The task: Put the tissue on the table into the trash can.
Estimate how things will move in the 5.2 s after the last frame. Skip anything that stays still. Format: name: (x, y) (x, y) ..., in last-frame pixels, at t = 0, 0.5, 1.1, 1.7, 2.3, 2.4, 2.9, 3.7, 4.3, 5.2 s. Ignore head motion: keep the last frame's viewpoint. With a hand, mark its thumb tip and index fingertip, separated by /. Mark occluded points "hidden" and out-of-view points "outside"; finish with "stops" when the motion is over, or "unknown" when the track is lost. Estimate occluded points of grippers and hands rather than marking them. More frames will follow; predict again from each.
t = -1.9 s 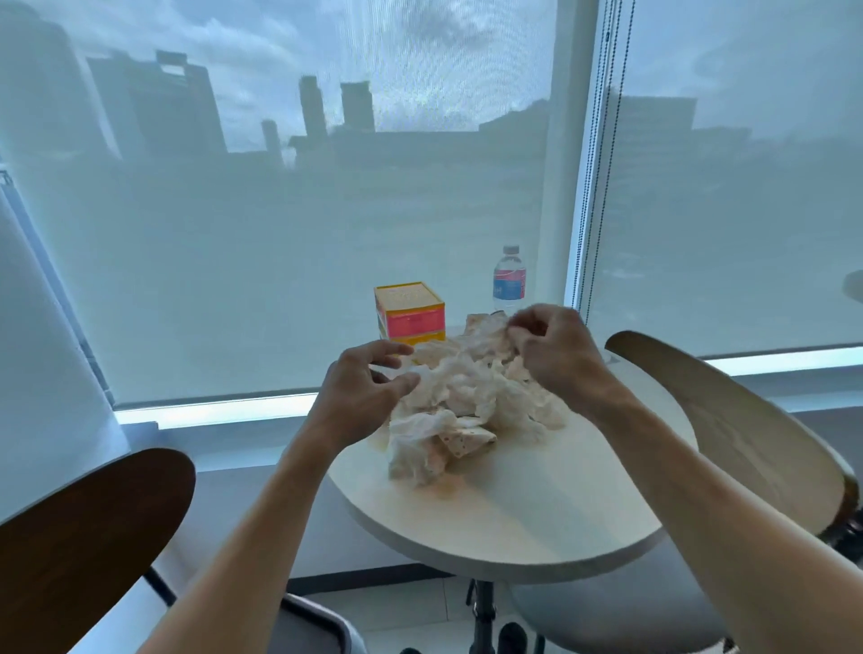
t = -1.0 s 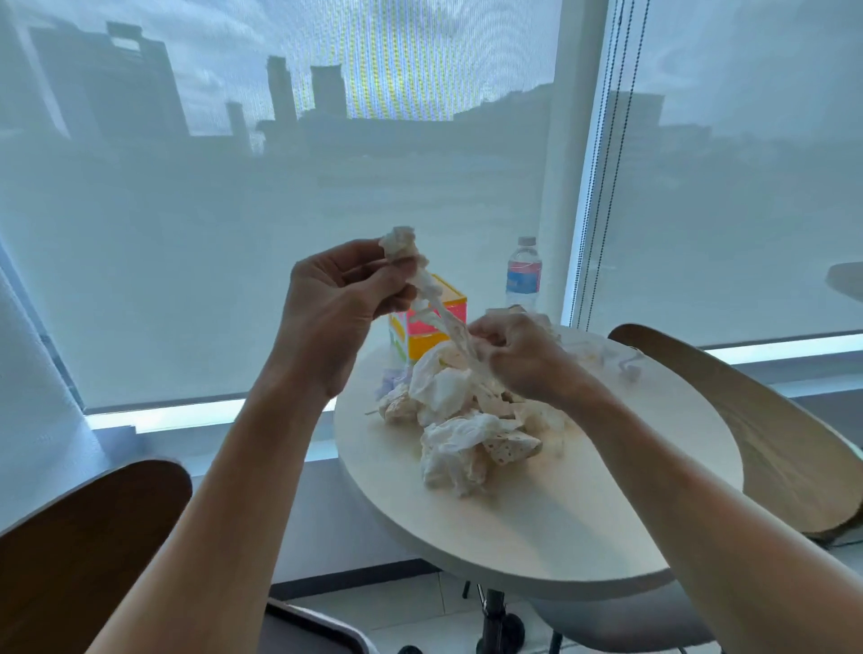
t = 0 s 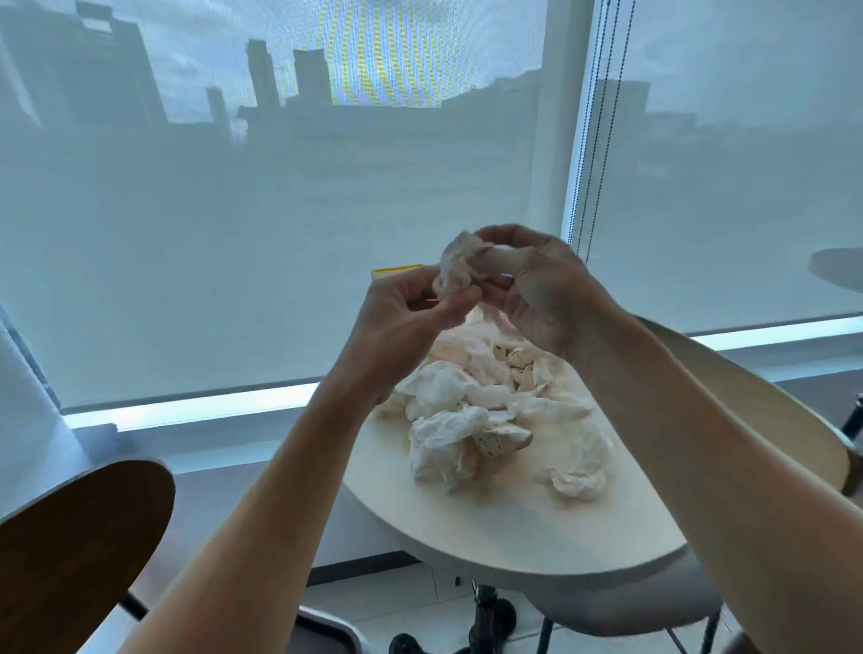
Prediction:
long twisted white tissue: (467, 262) (388, 279) (431, 299) outside outside outside hidden hidden hidden hidden
small white tissue strip: hidden (445, 368) (528, 295) outside hidden hidden hidden hidden hidden hidden
loosely crumpled white tissue: (580, 472) (580, 472) (580, 472) (580, 472) (580, 472) (580, 472) (578, 433) (576, 356) (563, 345) outside
small white tissue scrap: hidden hidden hidden hidden hidden hidden hidden hidden (513, 351) (837, 524)
left hand: (479, 293)/(482, 282) (397, 279)/(395, 265) (433, 295)/(432, 293) outside outside outside (788, 524)/(789, 495) (587, 387)/(575, 330) (538, 355)/(542, 342) outside
right hand: (464, 260)/(473, 237) (438, 387)/(428, 362) (507, 288)/(515, 289) outside/(858, 521) outside outside (756, 469)/(730, 455) (574, 355)/(577, 348) (543, 417)/(533, 408) outside

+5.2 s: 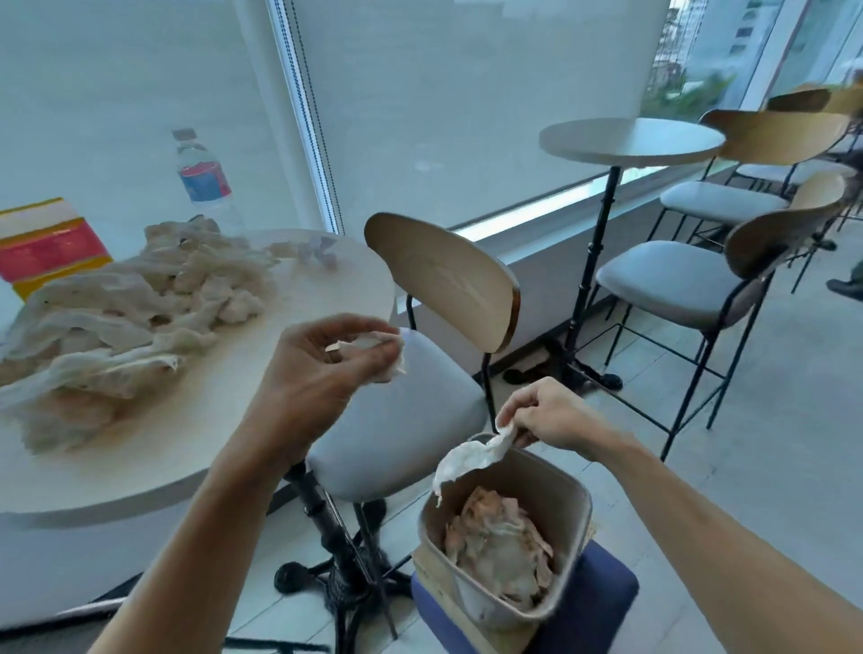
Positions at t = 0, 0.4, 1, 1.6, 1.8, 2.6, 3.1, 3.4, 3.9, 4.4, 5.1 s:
loosely crumpled white tissue: (471, 457) (515, 520) (515, 520) hidden hidden hidden hidden hidden hidden hidden hidden
small white tissue scrap: (368, 353) (469, 434) hidden hidden hidden hidden hidden hidden hidden hidden hidden
dotted paper napkin: hidden hidden hidden hidden (132, 373) (125, 313) (280, 252) (424, 322) (506, 575) stops
crumpled white tissue sheet: (74, 375) (74, 375) (74, 375) (74, 375) (74, 375) (1, 329) (86, 295) (207, 277) (464, 365) (534, 478) (546, 523)
left hand: (400, 348)/(401, 334) (490, 436)/(491, 426) (462, 414)/(463, 396) (91, 312)/(84, 292) (26, 353)/(18, 320) (42, 344)/(35, 327) (90, 293)/(83, 275) (201, 270)/(197, 249) (430, 356)/(437, 348) (496, 480)/(513, 475) (406, 329)/(412, 306)
right hand: (526, 423)/(504, 436) (538, 443)/(516, 451) (471, 381)/(455, 376) (186, 350)/(176, 337) (133, 381)/(130, 348) (152, 284)/(135, 285) (314, 238)/(302, 235) (447, 302)/(434, 303) (510, 442)/(508, 435) (533, 386)/(525, 379) (398, 272)/(388, 270)

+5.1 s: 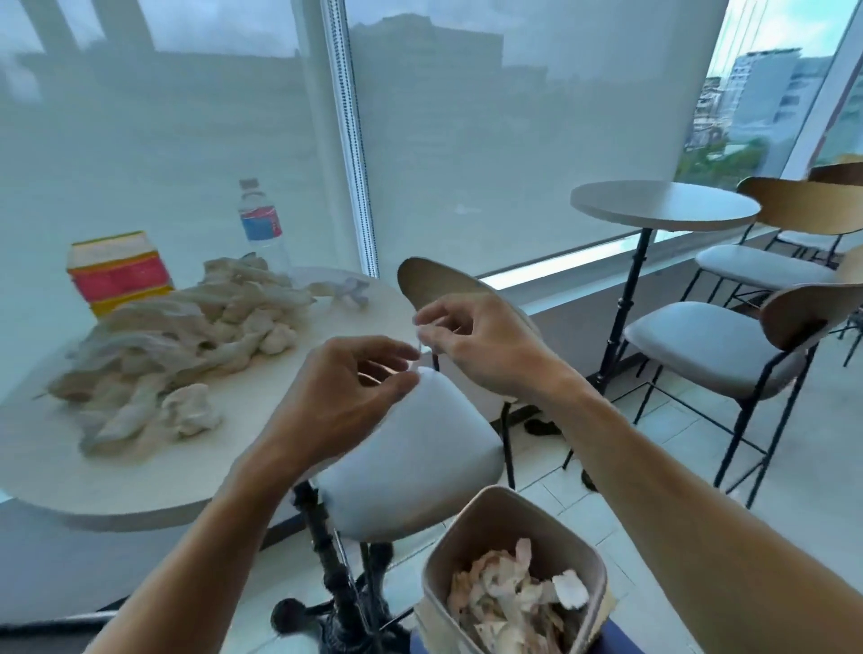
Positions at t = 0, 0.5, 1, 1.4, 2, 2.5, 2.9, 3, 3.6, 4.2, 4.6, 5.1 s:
white tissue ball: (189, 410) (189, 410) (164, 412) (249, 382) (457, 454) hidden hidden hidden hidden hidden hidden hidden
long thin white tissue: (128, 415) (128, 415) (135, 412) (157, 406) (339, 425) (411, 414) (433, 412) (453, 420) (433, 377) (508, 454) (504, 497) (502, 558)
left hand: (420, 378)/(427, 357) (107, 359)/(112, 344) (143, 424)/(150, 385) (167, 386)/(176, 377) (360, 403)/(362, 398) (467, 450)/(481, 440) (478, 450)/(490, 433) (435, 413)/(445, 395) (419, 403)/(420, 373) (494, 436)/(484, 431) (495, 493)/(493, 483) (462, 465)/(474, 435)
right hand: (418, 324)/(409, 320) (179, 390)/(190, 364) (152, 422)/(167, 413) (234, 392)/(241, 397) (449, 460)/(455, 461) (480, 526)/(478, 500) (437, 453)/(435, 405) (415, 413)/(408, 400) (426, 379)/(417, 382) (510, 479)/(504, 493) (511, 503)/(509, 473) (443, 380)/(437, 375)

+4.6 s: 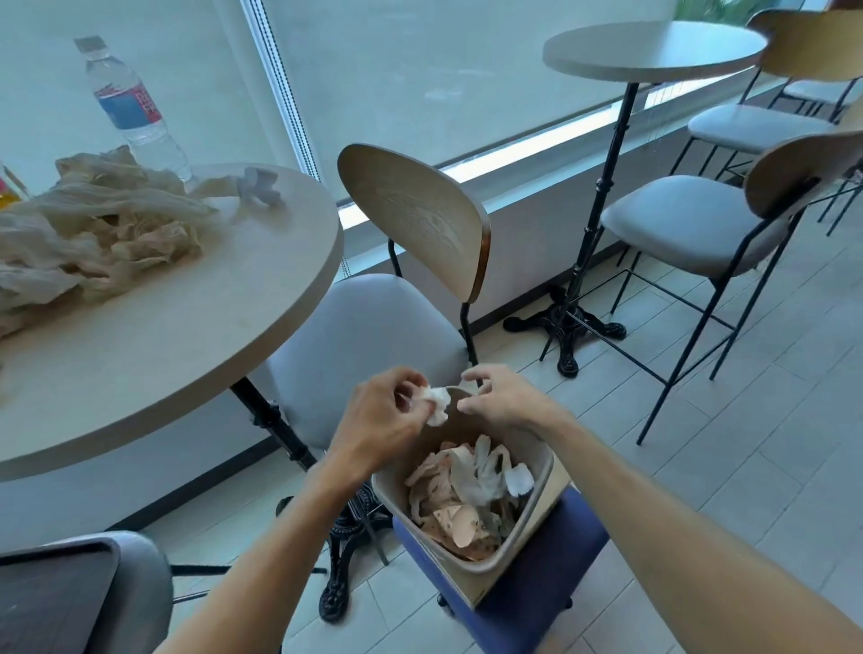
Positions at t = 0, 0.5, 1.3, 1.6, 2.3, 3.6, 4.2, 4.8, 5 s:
long thin white tissue: (437, 402) (427, 465) hidden hidden hidden hidden hidden hidden hidden
small stained tissue wad: hidden hidden (158, 250) (80, 183) outside (261, 272) (434, 446) hidden hidden
limp white tissue: hidden hidden hidden hidden outside (382, 371) (464, 501) hidden hidden
left hand: (435, 397)/(432, 388) (383, 374)/(399, 341) outside outside outside (270, 274)/(272, 248) (430, 442)/(435, 381) (39, 357)/(43, 314) outside
right hand: (458, 404)/(459, 375) (359, 282)/(354, 277) (174, 255)/(170, 253) (94, 180)/(77, 182) (46, 211)/(30, 198) (388, 340)/(397, 336) (451, 365)/(434, 360) (147, 235)/(131, 237) (17, 232)/outside

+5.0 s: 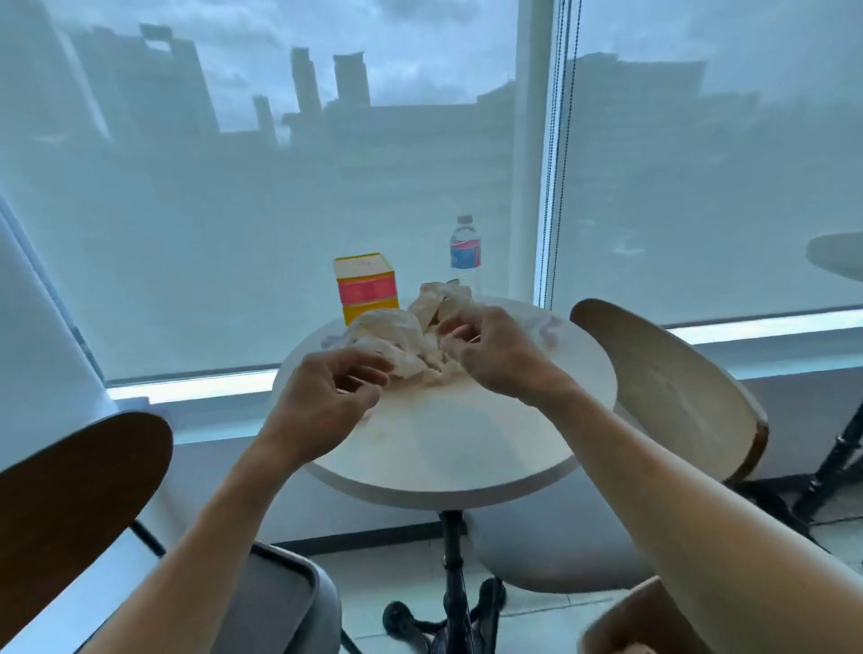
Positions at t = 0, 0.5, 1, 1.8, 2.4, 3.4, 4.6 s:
large white tissue sheet: (386, 337) (375, 335) (338, 280) (343, 279) (323, 318) (582, 402) outside
brown-stained tissue: hidden hidden hidden hidden (390, 330) (688, 517) hidden
left hand: (379, 389)/(398, 371) (312, 334)/(319, 319) (320, 252)/(333, 244) (345, 281)/(346, 269) (314, 314)/(314, 295) (607, 394)/(617, 371) (622, 469)/(629, 444)
right hand: (447, 338)/(435, 336) (396, 301)/(391, 297) (335, 262)/(315, 263) (344, 301)/(336, 280) (393, 309)/(388, 312) (685, 477)/(692, 492) (641, 424)/(631, 423)

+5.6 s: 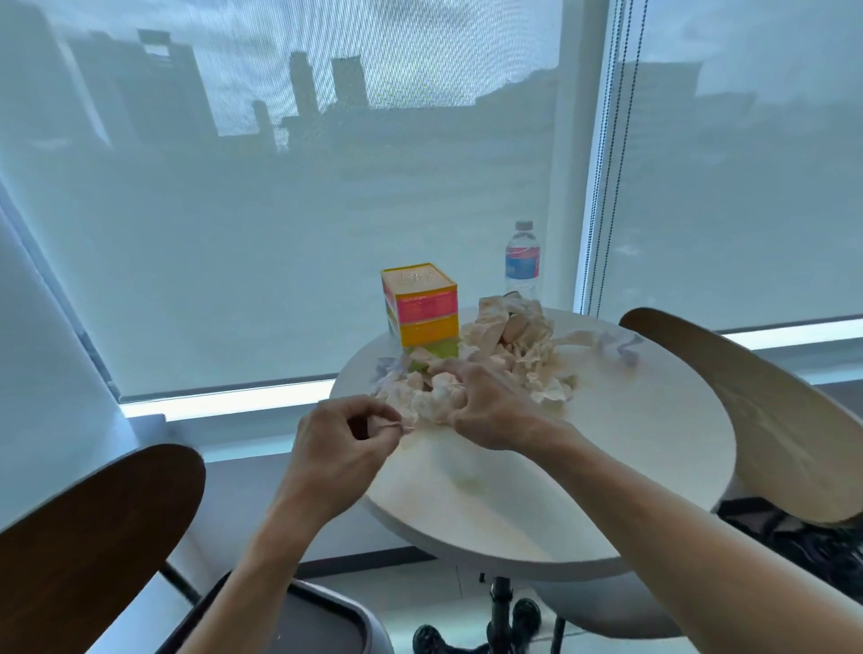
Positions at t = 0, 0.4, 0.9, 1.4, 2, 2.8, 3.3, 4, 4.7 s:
small crumpled tissue: (387, 425) (383, 411) (492, 417) (763, 486) outside hidden hidden hidden hidden
white tissue wad: (437, 398) (435, 371) (627, 340) outside hidden hidden hidden hidden hidden
crumpled off-white tissue: hidden hidden hidden (462, 381) (462, 381) (462, 381) (462, 381) (429, 381) (491, 383)
thin crumpled white tissue: hidden hidden hidden hidden hidden (510, 388) (510, 388) (478, 353) (543, 272)
left hand: (397, 427)/(404, 428) (398, 416)/(395, 414) (513, 424)/(520, 420) (807, 497)/(815, 493) outside (570, 466)/(572, 453) (451, 420)/(451, 410) (409, 378)/(417, 370) (482, 374)/(495, 368)
right hand: (453, 404)/(426, 364) (443, 369)/(435, 364) (609, 334)/(621, 337) outside outside (594, 412)/(577, 388) (545, 386)/(541, 383) (466, 358)/(464, 343) (580, 253)/(572, 259)

